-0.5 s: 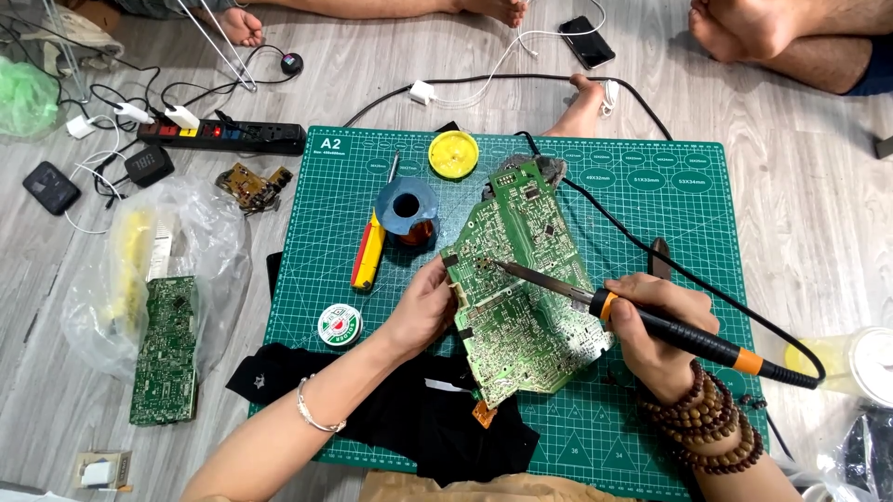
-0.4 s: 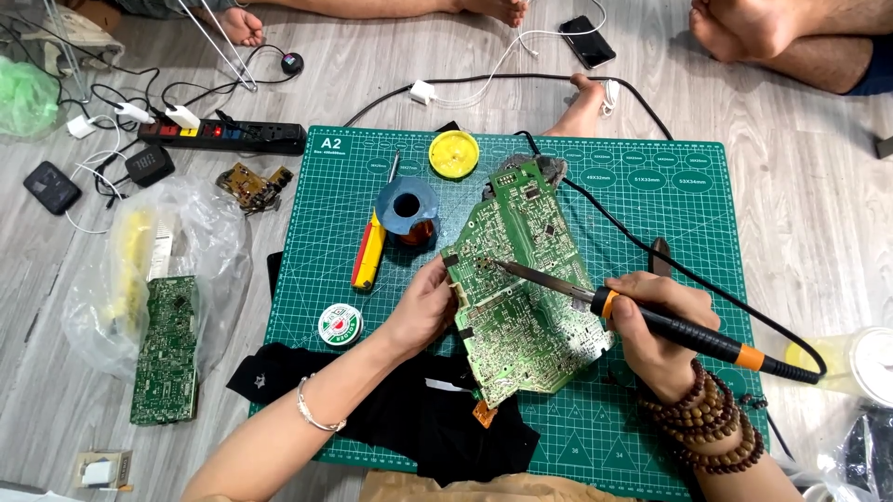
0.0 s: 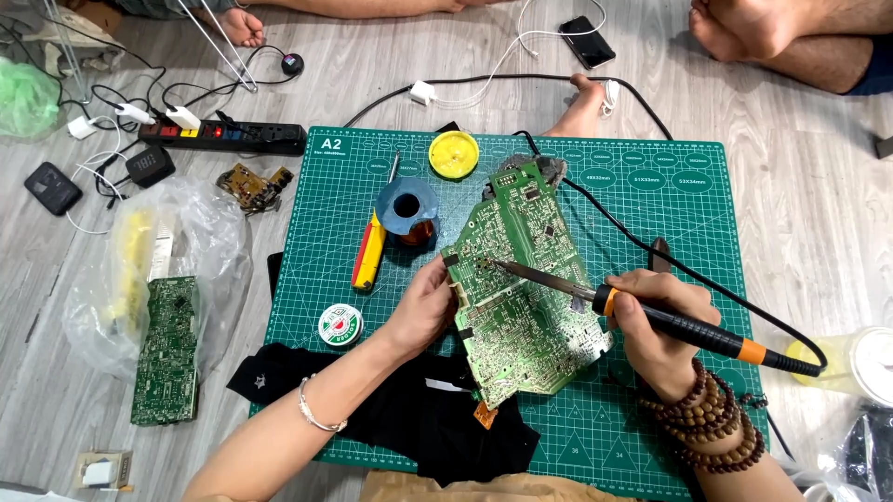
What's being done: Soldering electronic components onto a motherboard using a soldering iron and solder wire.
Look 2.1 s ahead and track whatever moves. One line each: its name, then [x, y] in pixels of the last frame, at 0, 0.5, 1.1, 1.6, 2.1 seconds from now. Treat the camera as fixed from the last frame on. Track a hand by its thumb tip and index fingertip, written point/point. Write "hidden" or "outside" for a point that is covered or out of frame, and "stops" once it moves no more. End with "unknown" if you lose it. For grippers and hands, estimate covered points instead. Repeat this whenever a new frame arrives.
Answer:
large green and brown circuit board: [525, 290] [523, 291] [525, 291] [525, 290] [550, 291]
black and orange soldering iron: [646, 312] [645, 313] [646, 313] [706, 284] [828, 258]
left hand: [467, 262]/[483, 253] [464, 280]/[483, 254] [464, 280]/[484, 255] [465, 277]/[486, 249] [576, 291]/[550, 270]
right hand: [618, 293]/[609, 288] [618, 293]/[609, 288] [620, 291]/[611, 286] [693, 265]/[679, 271] [877, 243]/[817, 259]

